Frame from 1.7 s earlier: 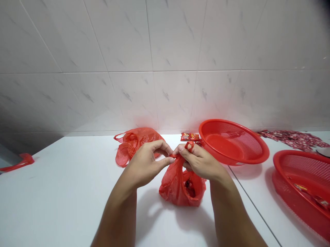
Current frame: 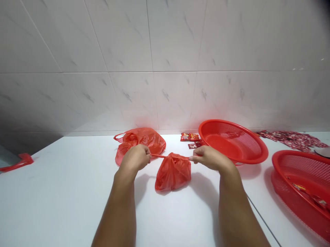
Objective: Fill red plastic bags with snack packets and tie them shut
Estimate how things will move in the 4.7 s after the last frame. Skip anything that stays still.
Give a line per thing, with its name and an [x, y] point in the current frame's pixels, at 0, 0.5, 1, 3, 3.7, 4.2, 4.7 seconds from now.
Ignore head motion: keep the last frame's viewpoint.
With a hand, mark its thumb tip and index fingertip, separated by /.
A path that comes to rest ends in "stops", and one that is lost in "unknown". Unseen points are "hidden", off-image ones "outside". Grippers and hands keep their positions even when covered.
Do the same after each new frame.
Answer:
red plastic bag: [173, 173] [181, 167] [184, 170] hidden hidden hidden hidden
red bag stuffed with spare bags: [141, 141] [141, 141] [141, 141] [141, 141] [159, 146] [160, 143] [160, 142]
left hand: [151, 160]/[150, 162] [166, 145]/[163, 151] [169, 142]/[162, 151] [100, 209]/[93, 200] [179, 182]/[180, 171] [169, 170]/[167, 160] [165, 165]/[162, 154]
right hand: [188, 158]/[198, 164] [197, 138]/[189, 148] [203, 137]/[212, 149] [188, 163]/[185, 155] [175, 167]/[170, 152] [177, 154]/[177, 149] [177, 163]/[176, 164]

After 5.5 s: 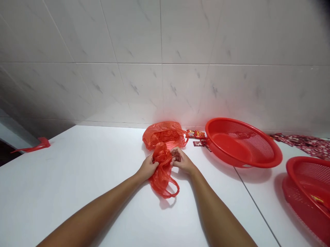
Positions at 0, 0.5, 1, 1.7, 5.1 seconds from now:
red plastic bag: [163, 172] [163, 171] [167, 165] [161, 162] [183, 193]
red plastic colander basket: [311, 192] [311, 192] [311, 192] [311, 192] outside
bunch of snack packets: [320, 202] [320, 202] [320, 202] hidden outside
left hand: [160, 163]/[163, 156] [154, 151]/[160, 155] [140, 152]/[138, 150] [153, 163]/[150, 167] [179, 204]/[179, 166]
right hand: [169, 165]/[171, 154] [170, 165]/[170, 153] [189, 150]/[194, 154] [181, 156]/[186, 157] outside

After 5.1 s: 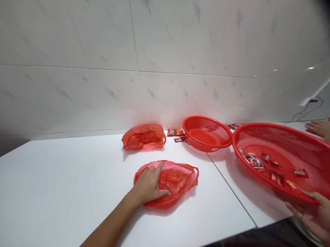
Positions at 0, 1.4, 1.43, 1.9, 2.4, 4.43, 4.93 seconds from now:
red plastic bag: [169, 183] [155, 185] [154, 185] [159, 193] [159, 171] [163, 166] [163, 165]
red plastic colander basket: [285, 163] [166, 129] [166, 129] [157, 130] [173, 127] hidden hidden
bunch of snack packets: [271, 169] [165, 145] [165, 145] [159, 147] [175, 142] [160, 164] [161, 164]
left hand: [166, 192]/[163, 162] [150, 188]/[156, 166] [150, 189]/[156, 167] [153, 194]/[159, 169] [147, 172]/[154, 162] [150, 165]/[146, 152] [151, 165]/[146, 151]
right hand: [299, 193]/[290, 182] [183, 153]/[178, 153] [183, 153]/[178, 153] [178, 158]/[178, 164] [185, 153]/[187, 156] unknown

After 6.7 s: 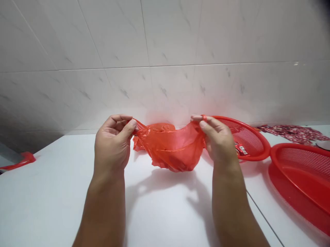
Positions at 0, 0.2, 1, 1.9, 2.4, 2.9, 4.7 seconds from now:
red plastic bag: [173, 150] [170, 158] [178, 172] [164, 179] [170, 172] [166, 166] hidden
left hand: [137, 122]/[132, 121] [157, 136]/[152, 127] [173, 143]/[175, 142] [168, 140]/[177, 138] [151, 153]/[148, 158] [170, 138]/[169, 144] [135, 182]/[132, 179]
right hand: [201, 122]/[196, 119] [189, 127]/[190, 118] [175, 134]/[173, 153] [173, 145]/[169, 146] [181, 152]/[189, 158] [167, 148]/[171, 160] [174, 168]/[172, 159]

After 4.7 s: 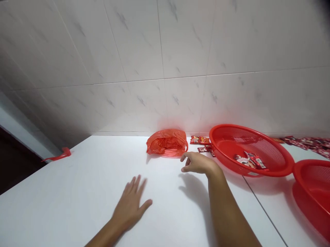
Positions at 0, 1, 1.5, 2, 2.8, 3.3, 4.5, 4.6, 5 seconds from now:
red plastic bag: hidden [166, 150] [173, 149] [180, 147] [173, 157] [166, 152] [185, 165] [186, 168] [186, 168]
left hand: [148, 180]/[145, 177] [170, 167]/[171, 158] [174, 171]/[181, 164] [164, 159]/[158, 152] [172, 162]/[170, 153] [159, 155]/[160, 153] [175, 174]/[170, 166] [183, 179]/[185, 169] [167, 169]/[172, 167]
right hand: [184, 172]/[183, 163] [173, 163]/[174, 145] [172, 159]/[172, 153] [186, 150]/[184, 149] [176, 156]/[174, 159] [180, 155]/[180, 151] [194, 173]/[198, 180] [196, 176]/[199, 182] [206, 176]/[203, 170]

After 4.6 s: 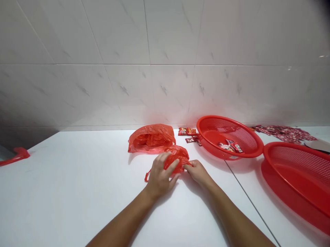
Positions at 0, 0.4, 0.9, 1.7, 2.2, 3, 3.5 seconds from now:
red plastic bag: [175, 159] [174, 160] [173, 164] [178, 170] [182, 177] [179, 178] [177, 172]
left hand: [173, 171]/[174, 161] [155, 163]/[161, 160] [155, 163]/[158, 164] [155, 163]/[152, 158] [171, 174]/[172, 168] [167, 181]/[175, 172] [159, 174]/[166, 157]
right hand: [185, 166]/[188, 171] [194, 165]/[191, 160] [189, 171]/[187, 160] [180, 188]/[183, 159] unknown

